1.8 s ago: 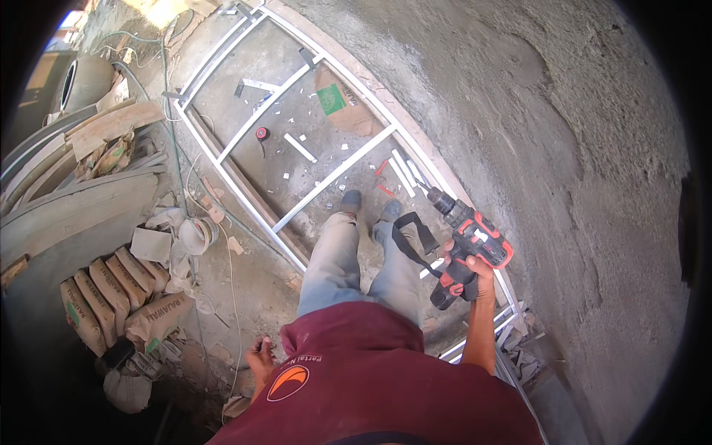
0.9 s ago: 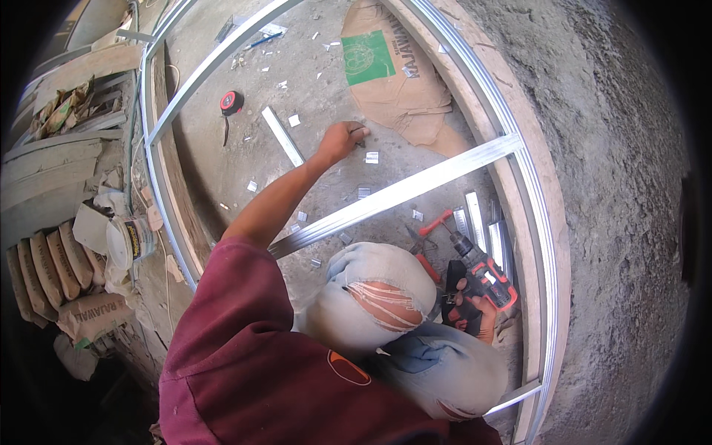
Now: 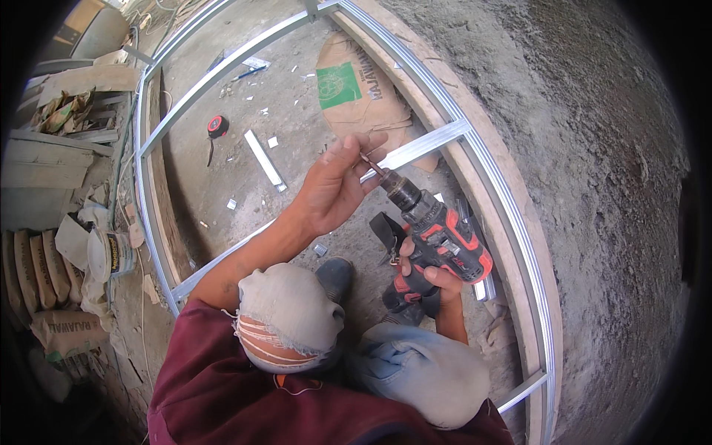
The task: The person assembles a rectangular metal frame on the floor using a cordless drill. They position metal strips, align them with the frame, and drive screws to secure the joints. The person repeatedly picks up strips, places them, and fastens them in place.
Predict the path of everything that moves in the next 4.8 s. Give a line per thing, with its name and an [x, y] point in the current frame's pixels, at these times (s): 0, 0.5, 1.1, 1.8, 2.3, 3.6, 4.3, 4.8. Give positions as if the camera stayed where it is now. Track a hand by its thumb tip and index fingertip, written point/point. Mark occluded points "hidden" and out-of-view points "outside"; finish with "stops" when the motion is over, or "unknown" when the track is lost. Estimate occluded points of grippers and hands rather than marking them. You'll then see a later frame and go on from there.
red and black cordless drill: [443, 237] [444, 240] [474, 254] [475, 267] [485, 275] [451, 253] [433, 237] [435, 236]
short metal channel strip: [265, 159] [265, 159] [265, 159] [277, 122] [370, 58] [416, 113] [421, 111] [423, 112]
small black screw: [366, 159] [376, 159] [415, 154] [417, 181] [431, 194] [423, 161] [425, 154] [433, 154]
left hand: [348, 135]/[366, 138] [356, 141]/[372, 140] [298, 117]/[301, 114] [275, 118]/[280, 118] [372, 59]/[368, 53] [425, 117]/[409, 81] [424, 109]/[408, 68] [428, 111]/[406, 66]
right hand: [429, 272]/[414, 238] [428, 272]/[417, 240] [456, 292]/[440, 263] [465, 300]/[446, 278] [474, 304]/[460, 274] [433, 270]/[438, 242] [420, 263]/[422, 242] [422, 259]/[426, 242]

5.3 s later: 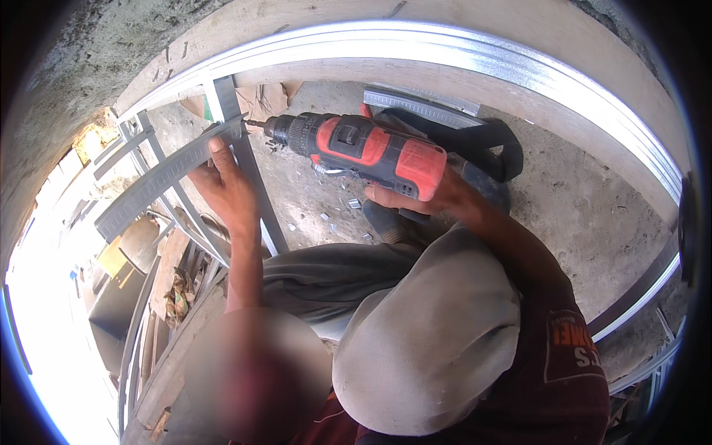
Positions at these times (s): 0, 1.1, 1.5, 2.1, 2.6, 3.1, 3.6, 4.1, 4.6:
red and black cordless drill: [365, 150] [362, 147] [362, 146] [361, 146] [361, 145] [362, 141] [362, 139] stops
right hand: [366, 199]/[370, 167] [365, 201]/[367, 166] [364, 199]/[363, 165] [363, 198]/[367, 163] [363, 198]/[367, 164] [365, 196]/[367, 163] [368, 194]/[366, 159] [366, 194]/[362, 154] [364, 194]/[362, 154]

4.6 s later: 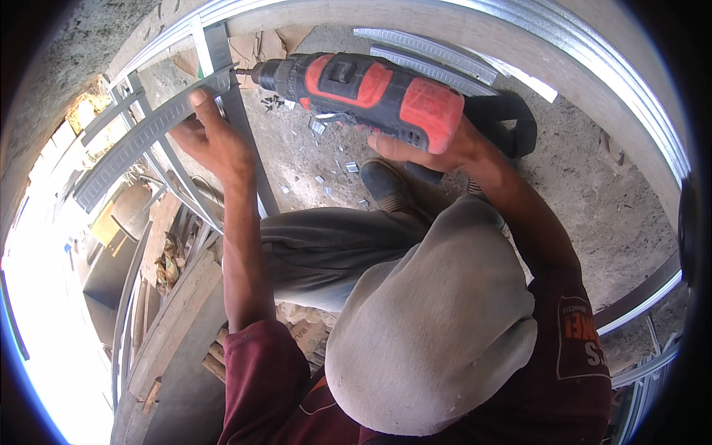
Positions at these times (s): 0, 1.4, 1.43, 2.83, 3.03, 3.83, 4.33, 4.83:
red and black cordless drill: [365, 93] [355, 96] [355, 94] [341, 96] [358, 104] [520, 139] [493, 122] [450, 118]
short metal channel strip: [150, 130] [147, 136] [147, 134] [147, 132] [147, 135] [126, 157] stops
left hand: [197, 92]/[193, 91] [196, 96]/[187, 94] [196, 95]/[188, 93] [199, 92]/[195, 91] [198, 93]/[197, 92] [297, 113]/[300, 115] [289, 93]/[295, 99] [321, 97]/[320, 96]
right hand: [369, 156]/[369, 112] [361, 156]/[359, 109] [361, 154]/[359, 107] [354, 136]/[343, 103] [372, 142]/[344, 85] [523, 210]/[494, 145] [492, 185]/[469, 130] [448, 168]/[427, 121]

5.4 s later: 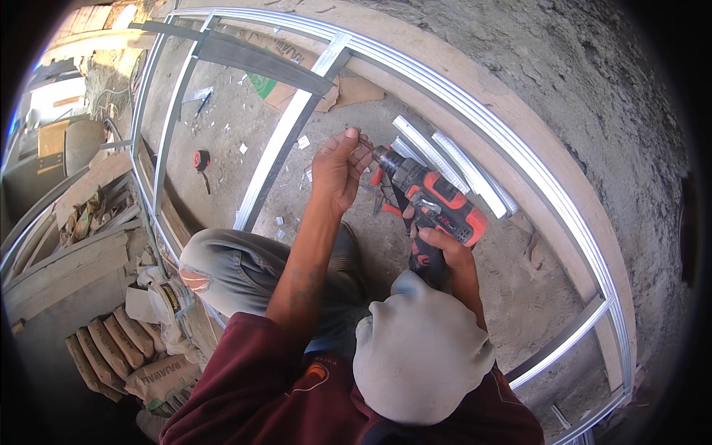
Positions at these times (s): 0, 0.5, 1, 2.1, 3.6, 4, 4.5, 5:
red and black cordless drill: [436, 202] [438, 198] [411, 185] [396, 176] [397, 176] [392, 176] [389, 170] [384, 166]
short metal channel strip: [265, 63] [265, 63] [278, 70] [294, 72] [292, 77] stops
small black screw: [358, 137] [357, 109] [338, 104] [331, 99] [345, 105] hidden hidden hidden
left hand: [350, 130]/[356, 132] [348, 127]/[328, 121] [306, 86]/[286, 78] [310, 82]/[300, 88] stops
right hand: [421, 234]/[416, 204] [419, 226]/[411, 194] [395, 217]/[393, 181] [379, 213]/[385, 189] [382, 209]/[385, 186] [373, 212]/[382, 182] [371, 208]/[380, 180] [366, 206]/[374, 175]

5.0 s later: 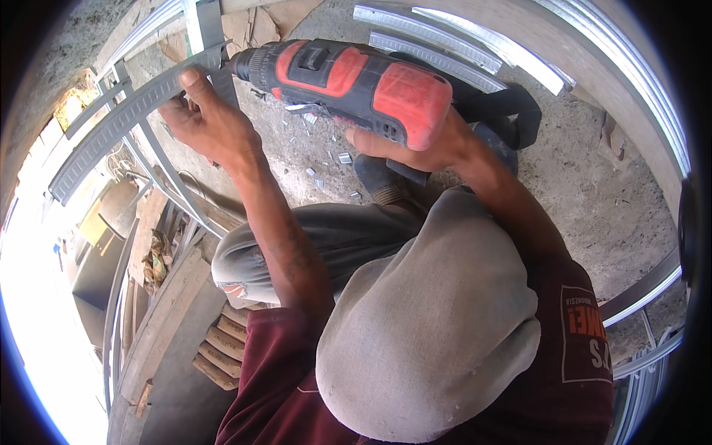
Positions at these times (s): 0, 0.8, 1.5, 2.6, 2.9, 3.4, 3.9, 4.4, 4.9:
red and black cordless drill: [347, 85] [485, 229] [494, 275] [345, 188] [372, 165] [332, 193] [294, 224] [325, 173] [286, 222]
short metal channel strip: [131, 113] [117, 126] stops
short metal channel strip: [438, 57] [438, 57] [400, 82] [223, 168] [239, 166] [231, 182] [231, 182] [278, 114] [305, 118]
left hand: [186, 69]/[197, 74] [184, 127]/[168, 136] [393, 38]/[378, 37] [222, 127]/[225, 126] [260, 88]/[252, 89] [255, 93]/[255, 91] [323, 194]/[329, 180] [302, 109]/[287, 123] [321, 110]/[329, 104]
right hand: [349, 152]/[343, 103] [457, 177]/[436, 130] [546, 203]/[536, 169] [470, 157]/[455, 130] [477, 159]/[463, 135] [459, 171]/[448, 137] [435, 173]/[418, 125] [436, 116]/[382, 108] [363, 152]/[370, 132]

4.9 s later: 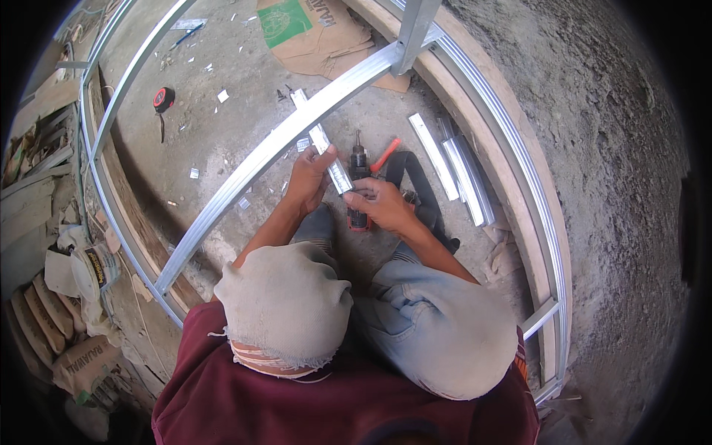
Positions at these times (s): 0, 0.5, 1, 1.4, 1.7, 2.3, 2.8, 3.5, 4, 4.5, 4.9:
red and black cordless drill: [358, 189] [358, 189] [358, 189] [358, 189] [358, 189] [358, 189] [349, 191] [388, 195] [360, 220] [375, 193] [377, 195]
short metal channel strip: [322, 142] [326, 134] [328, 137] [325, 139] [320, 136] [325, 136] [257, 115] [243, 120] stops
left hand: [332, 146]/[331, 148] [359, 176]/[363, 173] [362, 177]/[368, 176] [364, 177]/[367, 178] [362, 175]/[363, 177] [359, 180]/[361, 180] [262, 144]/[256, 137] [281, 106]/[278, 103] [285, 101]/[277, 99] [330, 151]/[334, 145] [332, 152]/[336, 147]
right hand: [348, 198]/[350, 188] [361, 184]/[362, 180] [369, 183]/[368, 177] [367, 180]/[368, 180] [366, 178]/[365, 177] [362, 180]/[360, 178] [378, 212]/[368, 180] [408, 235]/[415, 183] [412, 232]/[400, 204] [409, 226]/[399, 198] [404, 226]/[396, 199]

